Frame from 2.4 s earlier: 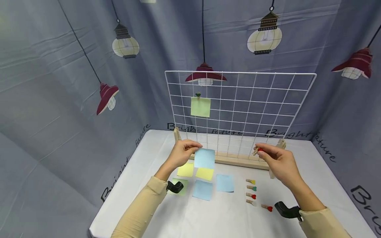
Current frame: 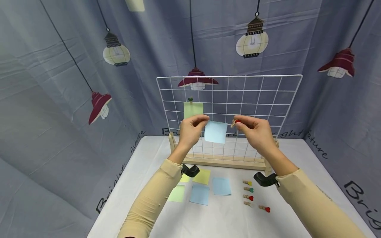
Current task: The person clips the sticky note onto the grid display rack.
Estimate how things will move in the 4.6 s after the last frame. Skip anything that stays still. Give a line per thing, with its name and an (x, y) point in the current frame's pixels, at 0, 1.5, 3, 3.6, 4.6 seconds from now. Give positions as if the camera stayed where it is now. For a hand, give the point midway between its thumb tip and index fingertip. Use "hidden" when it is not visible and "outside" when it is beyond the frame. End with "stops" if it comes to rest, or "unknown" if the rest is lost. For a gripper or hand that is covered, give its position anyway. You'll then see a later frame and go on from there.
blue sticky note: (215, 132) (219, 126) (220, 115) stops
wooden clip with red heart: (235, 123) (231, 113) (223, 102) stops
left hand: (213, 120) (215, 115) (215, 104) stops
right hand: (240, 120) (236, 110) (229, 100) stops

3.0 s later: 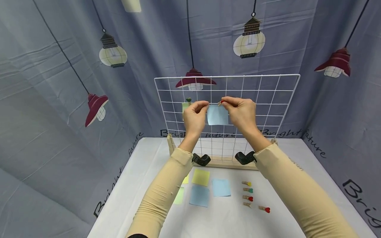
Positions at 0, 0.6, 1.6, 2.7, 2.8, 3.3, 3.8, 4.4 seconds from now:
left hand: (213, 104) (213, 105) (214, 104) (213, 105) (213, 105) (211, 109) (214, 113) (218, 119)
right hand: (227, 100) (226, 99) (224, 100) (225, 96) (226, 97) (230, 102) (228, 109) (228, 118)

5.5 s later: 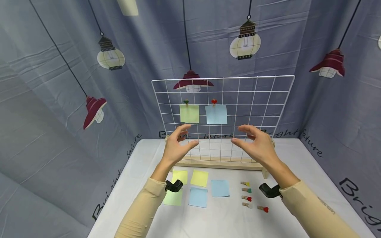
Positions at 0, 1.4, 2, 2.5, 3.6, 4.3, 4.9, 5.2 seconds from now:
left hand: (199, 134) (185, 146) (181, 150) (181, 153) (178, 161) (179, 170) (177, 176) (177, 179)
right hand: (241, 134) (253, 144) (260, 150) (261, 155) (264, 165) (263, 176) (263, 180) (263, 181)

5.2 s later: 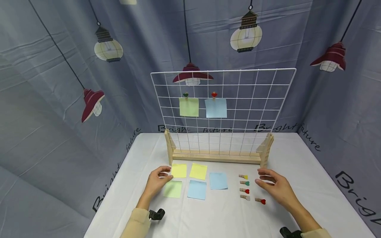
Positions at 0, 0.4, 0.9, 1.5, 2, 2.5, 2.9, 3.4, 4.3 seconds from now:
green sticky note: (173, 189) (173, 189) (173, 189) (174, 189) (176, 187) (180, 181) (186, 181) (191, 179) (194, 176)
left hand: (177, 173) (176, 176) (175, 180) (176, 182) (177, 180) (179, 175) (185, 174) (189, 172) (192, 169)
right hand: (261, 175) (263, 176) (263, 176) (264, 177) (264, 178) (264, 181) (265, 184) (266, 190) (267, 200)

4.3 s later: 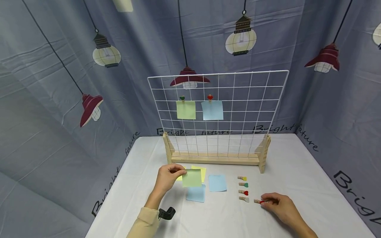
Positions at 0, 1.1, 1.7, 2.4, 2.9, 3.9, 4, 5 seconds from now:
green sticky note: (192, 178) (193, 176) (194, 172) (197, 166) (201, 163) (208, 160) (208, 160) (213, 154)
wooden clip with red heart: (260, 202) (258, 202) (259, 192) (261, 182) (262, 178) (261, 171) (259, 169) (257, 157)
left hand: (190, 171) (192, 168) (193, 165) (195, 159) (198, 157) (205, 152) (205, 151) (210, 145)
right hand: (266, 201) (266, 202) (266, 192) (266, 181) (266, 178) (265, 167) (264, 164) (260, 155)

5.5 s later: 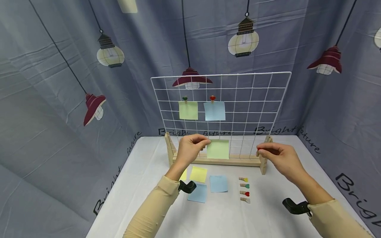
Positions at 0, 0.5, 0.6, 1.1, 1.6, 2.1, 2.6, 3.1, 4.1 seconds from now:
green sticky note: (218, 149) (221, 147) (222, 144) (228, 136) (233, 131) (235, 128) (235, 123) (236, 119) (240, 114)
wooden clip with red heart: (258, 151) (257, 149) (256, 147) (255, 135) (250, 128) (246, 120) (245, 114) (246, 106) (246, 100)
left hand: (215, 141) (219, 138) (220, 136) (226, 129) (231, 123) (233, 120) (234, 116) (235, 111) (238, 106)
right hand: (263, 150) (262, 146) (261, 144) (261, 134) (257, 126) (252, 119) (251, 112) (253, 103) (251, 96)

